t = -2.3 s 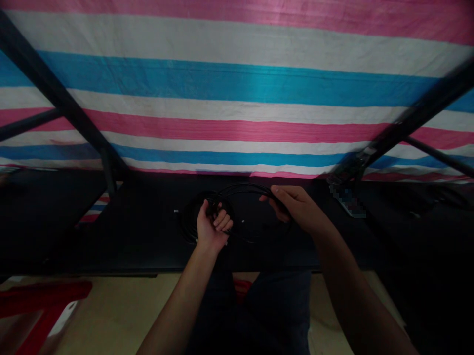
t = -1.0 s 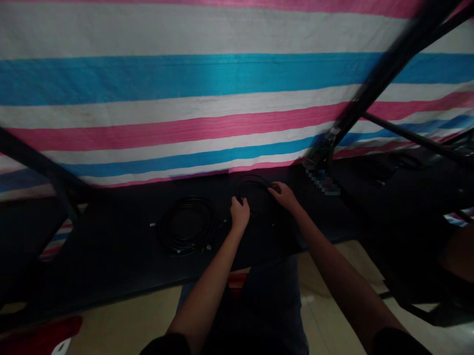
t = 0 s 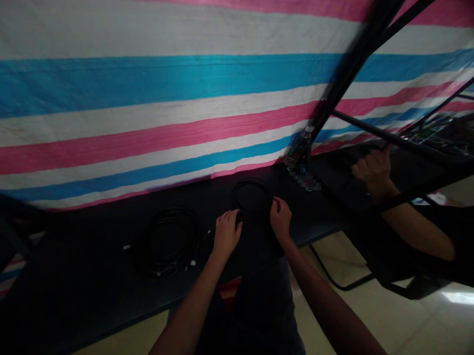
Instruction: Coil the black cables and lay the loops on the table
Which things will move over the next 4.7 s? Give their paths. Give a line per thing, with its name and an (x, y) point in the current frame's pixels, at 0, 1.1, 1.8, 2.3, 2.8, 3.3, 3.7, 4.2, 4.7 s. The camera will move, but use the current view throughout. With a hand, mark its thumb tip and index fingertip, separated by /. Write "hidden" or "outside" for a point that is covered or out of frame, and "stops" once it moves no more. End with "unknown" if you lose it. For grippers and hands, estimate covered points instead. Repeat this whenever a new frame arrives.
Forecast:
black cable: (252, 201) (243, 218) stops
black cable with silver plugs: (166, 242) (166, 242) (166, 242) (172, 232) (173, 233) (168, 232) (171, 232) (172, 239) (170, 241)
left hand: (239, 222)/(239, 211) (229, 254)/(233, 241) (191, 252)/(186, 240) (146, 238)/(137, 232) (141, 237)/(138, 238) (138, 217)/(129, 219) (133, 222)/(130, 225) (132, 248)/(131, 242) (137, 275)/(129, 286)
right hand: (274, 202)/(271, 197) (256, 225)/(256, 219) unknown

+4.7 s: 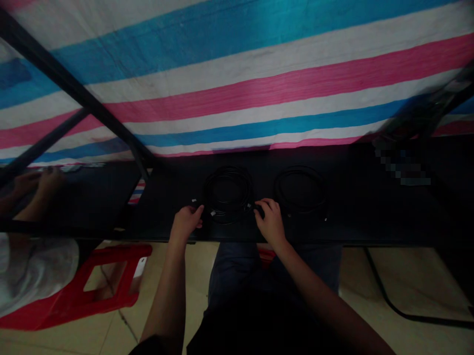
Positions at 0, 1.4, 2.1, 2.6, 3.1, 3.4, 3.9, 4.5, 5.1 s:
black cable with silver plugs: (227, 194) (238, 174) (236, 180) (268, 240) (245, 276) (226, 252) (223, 217) (258, 220) (268, 216)
left hand: (205, 210)/(200, 215) (209, 167)/(209, 159) (190, 176)/(202, 182) (220, 214)/(220, 234) (188, 232)/(183, 250) (188, 229)/(184, 249) (196, 199)/(197, 212) (264, 205)/(263, 212) (266, 207)/(269, 216)
right hand: (256, 210)/(253, 204) (246, 200)/(234, 200) (251, 200)/(244, 208) (314, 195)/(276, 212) (209, 227)/(207, 214) (219, 220)/(215, 217) (242, 194)/(237, 194) (258, 198)/(249, 195) (280, 204)/(272, 205)

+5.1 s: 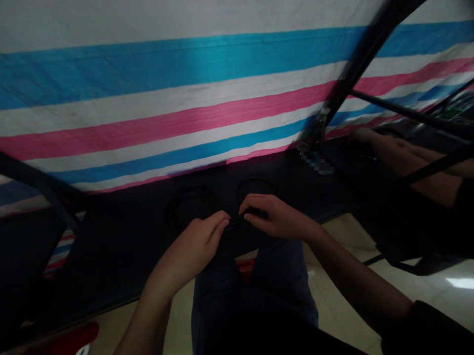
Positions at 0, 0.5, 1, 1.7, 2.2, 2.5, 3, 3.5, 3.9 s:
black cable with silver plugs: (233, 232) (233, 222) (232, 223) (212, 229) (246, 256) (266, 247) (267, 250) (247, 240) (235, 237)
left hand: (231, 223)/(236, 230) (216, 217)/(218, 226) (220, 207)/(222, 212) (188, 207)/(190, 228) (218, 253)/(213, 288) (218, 261)/(213, 301) (247, 248)/(243, 255) (210, 243)/(213, 257) (194, 250)/(197, 265)
right hand: (243, 216)/(237, 218) (260, 200)/(258, 207) (258, 208)/(261, 215) (270, 290)/(285, 302) (239, 247)/(240, 259) (251, 207)/(243, 216) (243, 220)/(231, 224) unknown

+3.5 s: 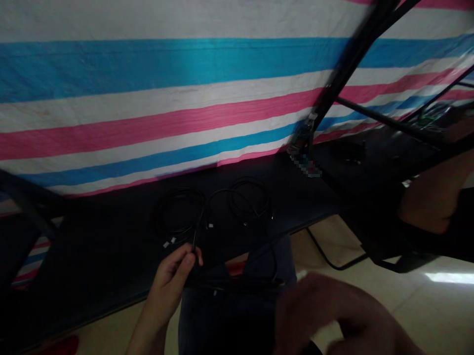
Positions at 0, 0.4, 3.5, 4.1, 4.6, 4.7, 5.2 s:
black cable with silver plugs: (233, 247) (220, 244) (169, 284) (171, 242) (181, 207) (181, 204) (188, 206)
left hand: (195, 250)/(198, 264) (177, 259)/(181, 275) (68, 244)/(75, 264) (78, 230)/(76, 243) (111, 203)/(112, 226) (127, 199)/(130, 220) (144, 191)/(150, 212)

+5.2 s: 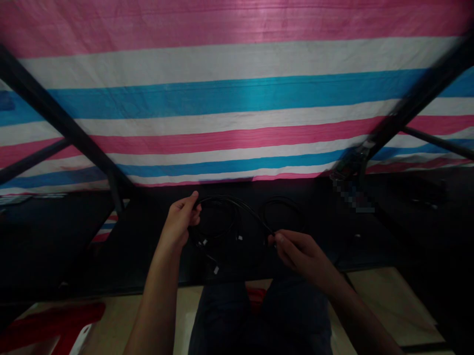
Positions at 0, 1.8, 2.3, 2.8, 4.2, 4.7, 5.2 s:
black cable with silver plugs: (233, 212) (207, 244) (213, 240) (232, 182) (243, 219) (246, 219) (244, 213)
right hand: (273, 234)/(265, 250) (323, 223)/(336, 236) (334, 233)/(342, 244) (325, 236)/(330, 253) (289, 241)/(283, 239) (290, 241)/(287, 236) (291, 235)/(276, 245)

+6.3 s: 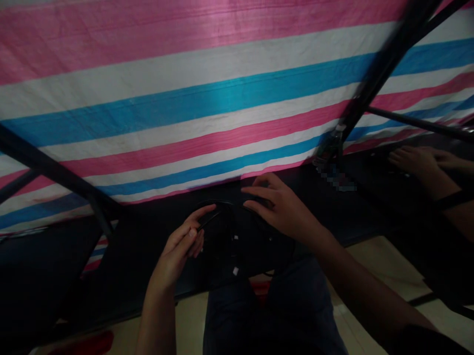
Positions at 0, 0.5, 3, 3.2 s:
black cable with silver plugs: (241, 222) (254, 254) (236, 267) (235, 268)
left hand: (197, 226)/(208, 216) (223, 239)/(224, 254) (162, 252)/(143, 251) (176, 242)/(161, 239)
right hand: (250, 201)/(243, 192) (235, 232)/(236, 241) (415, 194)/(417, 215) (404, 195)/(401, 214)

